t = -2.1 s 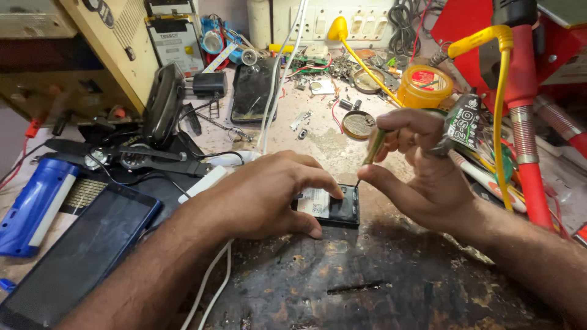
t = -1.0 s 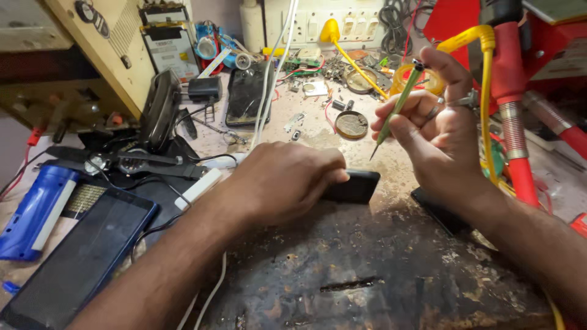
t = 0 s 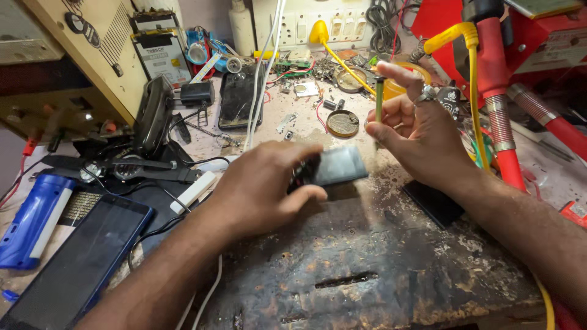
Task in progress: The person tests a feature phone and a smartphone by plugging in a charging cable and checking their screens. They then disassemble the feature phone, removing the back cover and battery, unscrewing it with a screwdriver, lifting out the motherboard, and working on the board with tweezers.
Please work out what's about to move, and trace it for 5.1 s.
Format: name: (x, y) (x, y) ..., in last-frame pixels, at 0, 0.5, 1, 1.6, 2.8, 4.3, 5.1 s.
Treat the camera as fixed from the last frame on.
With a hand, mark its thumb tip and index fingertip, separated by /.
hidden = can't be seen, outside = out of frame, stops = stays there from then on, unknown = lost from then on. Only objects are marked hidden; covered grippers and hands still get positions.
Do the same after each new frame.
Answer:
black feature phone (front housing with keypad): (323, 169) (293, 133) (285, 127) (307, 143) (314, 161) (319, 178) (322, 179)
green screwdriver: (379, 108) (378, 145) hidden hidden (358, 135) stops
metal tweezers: hidden hidden hidden hidden hidden (379, 127) (392, 138)
left hand: (321, 199)/(316, 151) (298, 144)/(269, 76) (286, 121)/(256, 75) (304, 136)/(286, 99) (314, 171)/(296, 112) (305, 177)/(299, 151) (306, 180)/(308, 151)
right hand: (369, 129)/(382, 69) (369, 154)/(368, 143) (342, 164)/(343, 159) (343, 192)/(337, 159) (439, 127)/(432, 121) (372, 141)/(377, 128) (371, 159)/(377, 145)

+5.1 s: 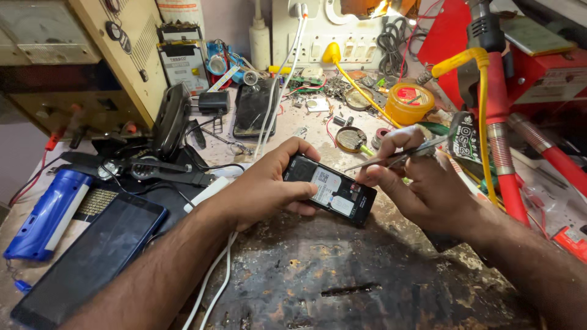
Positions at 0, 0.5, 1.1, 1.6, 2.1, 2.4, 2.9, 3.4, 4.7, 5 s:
black feature phone (front housing with keypad): (330, 190) (333, 181) (331, 181) (331, 181) (331, 179) (332, 178) (337, 181) (342, 182) (295, 208) (298, 212)
metal tweezers: (399, 155) (423, 135) (410, 150) (414, 148) (397, 166) (396, 153) (409, 119) (396, 129) (378, 164) (352, 142)
left hand: (315, 190)/(317, 163) (319, 189)/(321, 160) (318, 188)/(316, 164) (316, 185)/(313, 163) (317, 186)/(313, 164) (319, 187)/(313, 165) (322, 196)/(319, 164) (324, 185)/(326, 140) (285, 121)/(343, 194) (296, 128)/(342, 202)
right hand: (378, 174)/(384, 160) (381, 159)/(403, 131) (376, 169)/(389, 146) (377, 167)/(393, 146) (364, 174)/(384, 158) (366, 164)/(385, 147) (375, 157)/(386, 133) (390, 145)/(382, 127) (339, 176)/(347, 162) (336, 166)/(340, 145)

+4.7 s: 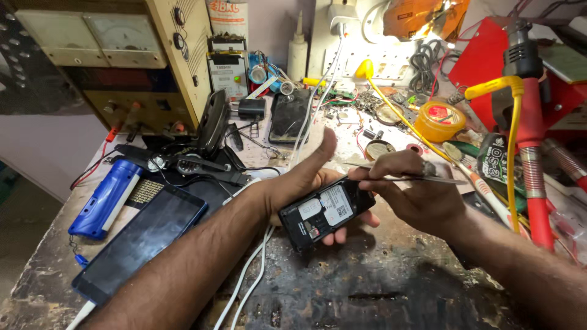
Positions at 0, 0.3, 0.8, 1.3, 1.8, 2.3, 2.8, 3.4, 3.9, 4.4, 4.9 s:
black feature phone (front housing with keypad): (326, 213) (328, 216) (331, 221) (338, 190) (343, 198) (336, 187) (327, 172) (312, 154) (311, 153) (306, 150) (305, 149)
metal tweezers: (408, 177) (385, 154) (393, 135) (403, 160) (412, 151) (414, 144) (409, 140) (411, 190) (402, 190) stops
black inner rear phone frame: hidden hidden hidden (351, 192) (374, 199) (430, 191) (439, 169) stops
phone motherboard with screen: hidden hidden hidden hidden hidden (336, 190) (327, 174) (313, 156) (312, 155) (307, 152) (306, 151)
left hand: (323, 130)/(371, 203) (333, 137)/(370, 211) (349, 186)/(375, 203) (345, 165)/(359, 145) (353, 167)/(371, 150) (335, 150)/(355, 137) (321, 137)/(340, 119) (289, 124)/(313, 106) (289, 121)/(308, 98) (278, 119)/(312, 119) (277, 116)/(308, 112)
right hand: (368, 186)/(378, 173) (367, 175)/(372, 156) (372, 167)/(367, 144) (374, 176)/(379, 155) (374, 177)/(411, 172) (425, 165)/(434, 153) (414, 152)/(423, 149) (369, 203)/(368, 195) (361, 201)/(356, 195) (363, 196)/(356, 188) (359, 201)/(354, 191)

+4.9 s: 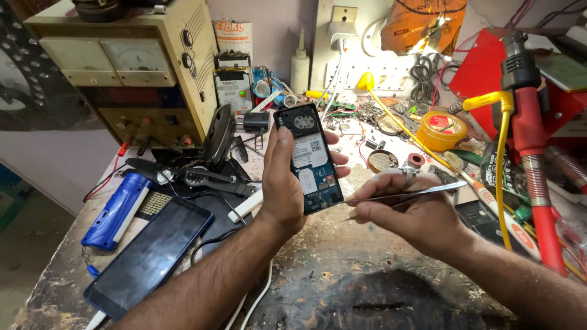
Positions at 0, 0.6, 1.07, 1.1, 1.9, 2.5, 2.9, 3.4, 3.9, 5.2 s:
black feature phone (front housing with keypad): (309, 159) (316, 161) (316, 161) (316, 161) (301, 154) (306, 167) (306, 163) (326, 182) (312, 185) hidden
metal tweezers: (405, 195) (412, 194) (415, 197) (415, 197) (415, 211) (439, 190) (428, 161) (397, 163) (446, 124) (395, 146)
phone motherboard with screen: (310, 161) (317, 163) (317, 163) (317, 163) (302, 154) (316, 147) (324, 151) (355, 172) (389, 144) (330, 148)
left hand: (282, 129)/(312, 124) (290, 133)/(313, 110) (292, 132)/(315, 108) (293, 133)/(315, 107) (268, 127)/(304, 120) (291, 126)/(280, 101) (316, 131)/(292, 106) (347, 156)/(325, 132) (315, 163)/(307, 151) (338, 164)/(335, 139)
right hand: (363, 210)/(359, 201) (365, 209)/(365, 203) (366, 210)/(367, 204) (366, 210)/(367, 204) (361, 213)/(365, 205) (389, 186)/(385, 177) (414, 150)/(393, 157) (368, 194)/(367, 175) (408, 149)/(401, 143) (390, 159)/(382, 146)

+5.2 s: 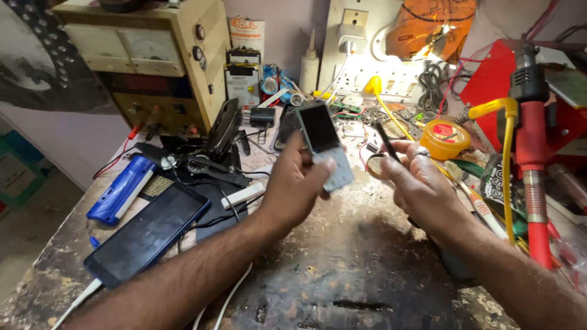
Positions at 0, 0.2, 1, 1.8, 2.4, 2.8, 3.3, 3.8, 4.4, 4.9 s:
metal tweezers: (389, 148) (370, 174) (397, 150) (404, 146) (398, 142) (394, 139) (388, 135) stops
phone motherboard with screen: (324, 146) (310, 141) (317, 150) (256, 106) (334, 160) (336, 171) (337, 181) (339, 205) (334, 236) (337, 244)
yellow soldering iron: (486, 108) (486, 108) (486, 108) (486, 108) (486, 108) (486, 108) (486, 108) (484, 109) (532, 217) (531, 311)
left hand: (330, 161)/(330, 137) (316, 155)/(313, 133) (320, 162)/(319, 144) (267, 122)/(261, 98) (330, 176)/(338, 159) (346, 194)/(336, 148) (352, 214)/(351, 169) (351, 237)/(350, 196) (331, 229)/(331, 218) (346, 280)/(345, 227)
right hand: (383, 161)/(378, 149) (378, 190)/(377, 160) (402, 175)/(398, 153) (406, 166)/(407, 163) (350, 213)/(362, 156) (360, 218)/(356, 166) (435, 154)/(463, 136) (464, 108)/(478, 112) (541, 239)/(541, 219) outside/(556, 316)

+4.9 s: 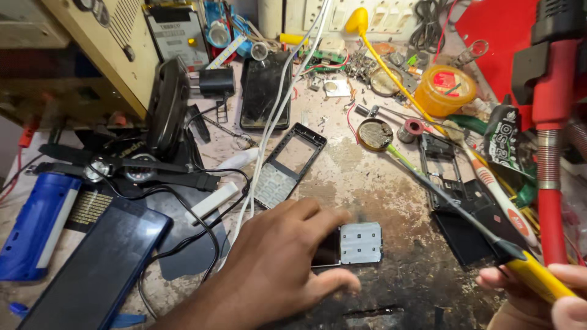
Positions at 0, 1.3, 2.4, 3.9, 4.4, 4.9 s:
metal tweezers: (408, 118) (408, 118) (408, 118) (430, 100) (423, 106) (412, 117)
phone motherboard with screen: (341, 245) (344, 237) (332, 244) (348, 256) (352, 263) (352, 257)
yellow soldering iron: (532, 273) (545, 270) outside (519, 59) stops
left hand: (357, 287)/(348, 222) (342, 275)/(336, 238) (329, 224)/(328, 194) (333, 229)/(331, 196) (336, 238)/(333, 209) (337, 235)/(326, 220)
right hand: (576, 295)/(549, 267) (563, 277)/(536, 264) outside (442, 119)/(445, 91) (407, 114)/(419, 126) (409, 144)/(436, 136)

